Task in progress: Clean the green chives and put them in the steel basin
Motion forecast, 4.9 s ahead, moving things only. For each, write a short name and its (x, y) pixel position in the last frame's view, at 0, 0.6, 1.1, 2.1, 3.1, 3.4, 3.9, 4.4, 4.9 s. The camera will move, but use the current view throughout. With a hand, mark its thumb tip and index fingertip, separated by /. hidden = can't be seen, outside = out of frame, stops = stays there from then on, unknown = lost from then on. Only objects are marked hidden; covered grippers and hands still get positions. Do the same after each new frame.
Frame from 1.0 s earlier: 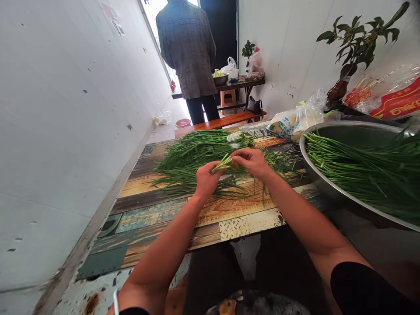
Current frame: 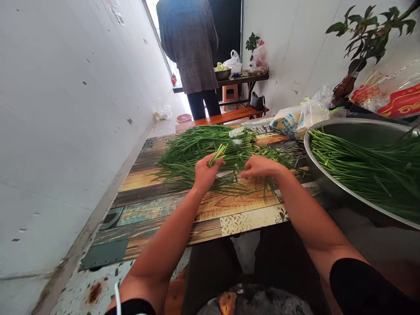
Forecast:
small bunch of green chives: (214, 158) (218, 162) (222, 166) (215, 159) (219, 161) stops
left hand: (222, 158)/(223, 158) (226, 162)/(226, 160) (231, 165)/(226, 172) (223, 158)/(223, 167) (223, 162)/(226, 163) (226, 163)/(227, 169) (226, 164)/(225, 170) (226, 164)/(225, 168) (229, 165)/(227, 166)
right hand: (238, 176)/(250, 177) (241, 165)/(238, 168) (236, 160)/(241, 163) (248, 172)/(246, 172) (239, 158)/(237, 159) (241, 153)/(241, 153) (238, 155)/(237, 152) (238, 153)/(241, 154) (237, 156)/(237, 157)

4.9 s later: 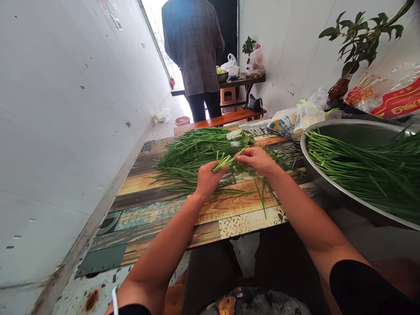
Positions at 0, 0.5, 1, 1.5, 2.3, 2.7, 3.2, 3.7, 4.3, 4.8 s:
small bunch of green chives: (219, 165) (220, 165) (219, 165) (219, 165) (222, 167) (223, 167) (220, 163) (212, 161) (219, 165) (211, 161)
left hand: (227, 167)/(226, 168) (224, 167)/(224, 173) (225, 166)/(222, 173) (225, 165)/(223, 173) (227, 168)/(226, 171) (228, 168)/(227, 173) (221, 166)/(223, 169) (215, 160)/(217, 161) (222, 164)/(225, 164) (216, 160)/(218, 166)
right hand: (235, 159)/(235, 159) (236, 160)/(233, 162) (244, 146)/(242, 148) (233, 154)/(233, 157) (234, 159)/(244, 166) (240, 155)/(245, 161) (252, 155)/(254, 158) (250, 149)/(249, 147) (237, 159)/(237, 157) (238, 157)/(238, 153)

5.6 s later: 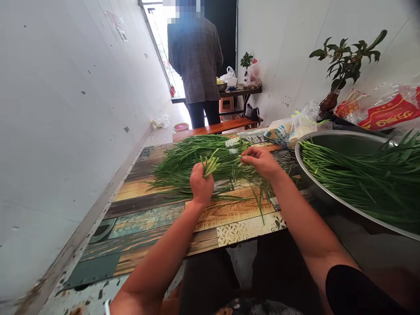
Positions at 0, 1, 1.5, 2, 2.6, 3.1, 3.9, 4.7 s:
small bunch of green chives: (209, 169) (222, 174) (222, 176) (221, 173) (217, 170) (214, 167) (209, 167) (216, 168)
left hand: (208, 166)/(211, 165) (224, 175)/(225, 175) (225, 178)/(222, 182) (222, 175)/(220, 178) (222, 172)/(221, 174) (220, 168)/(219, 167) (215, 166)/(215, 165) (223, 170)/(223, 176)
right hand: (241, 158)/(243, 157) (229, 170)/(230, 171) (242, 164)/(235, 157) (230, 170)/(240, 177) (245, 158)/(242, 158) (249, 164)/(251, 166) (245, 153)/(246, 158) (247, 150)/(248, 162)

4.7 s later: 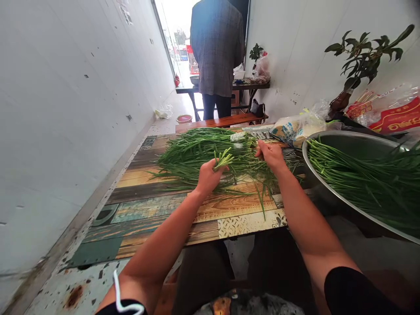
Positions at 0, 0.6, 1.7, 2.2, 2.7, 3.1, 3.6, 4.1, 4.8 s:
small bunch of green chives: (220, 162) (206, 157) (218, 161) (210, 157) (219, 161) (225, 167) (226, 169) (229, 173) (224, 167)
left hand: (227, 164)/(227, 170) (215, 154)/(214, 159) (224, 162)/(224, 168) (218, 155)/(217, 156) (224, 162)/(226, 162) (230, 169)/(228, 174) (232, 170)/(227, 176) (231, 176)/(228, 181) (228, 170)/(226, 175)
right hand: (253, 145)/(253, 157) (248, 162)/(250, 165) (251, 152)/(254, 160) (250, 151)/(251, 155) (242, 155)/(243, 159) (236, 165)/(235, 163) (236, 169)/(246, 174) (244, 179)/(253, 181) (236, 164)/(240, 167)

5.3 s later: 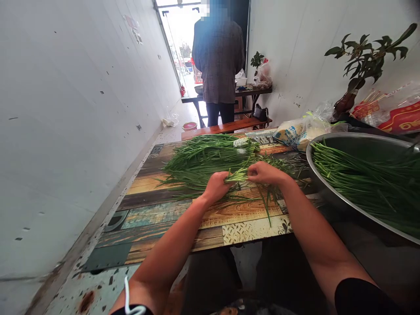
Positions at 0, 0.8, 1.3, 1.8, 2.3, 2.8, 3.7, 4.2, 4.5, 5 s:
small bunch of green chives: (232, 178) (228, 173) (228, 174) (228, 173) (217, 165) (219, 167) (227, 172) stops
left hand: (233, 180)/(231, 184) (233, 174)/(229, 180) (231, 176)/(229, 181) (229, 174)/(228, 180) (226, 165)/(223, 168) (225, 167)/(224, 169) (231, 171)/(231, 174) stops
right hand: (248, 179)/(252, 180) (243, 164)/(246, 168) (237, 167)/(246, 170) (256, 158)/(255, 157) (254, 168)/(255, 167) (254, 162)/(252, 163) (237, 171)/(240, 177) (244, 158)/(246, 168) (248, 154)/(246, 158) (238, 171)/(236, 166)

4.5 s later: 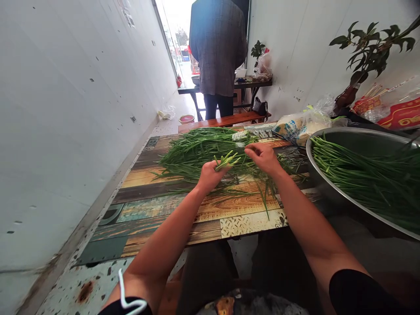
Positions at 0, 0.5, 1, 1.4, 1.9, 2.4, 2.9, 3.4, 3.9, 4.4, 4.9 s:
right hand: (247, 147)/(245, 151) (237, 164)/(235, 160) (236, 163)/(237, 170) (248, 145)/(247, 150) (239, 154)/(239, 157) (244, 171)/(245, 172) (242, 158)/(242, 160) (235, 166)/(233, 163) (240, 162)/(239, 161) (241, 161)/(235, 155) (237, 159)/(238, 164)

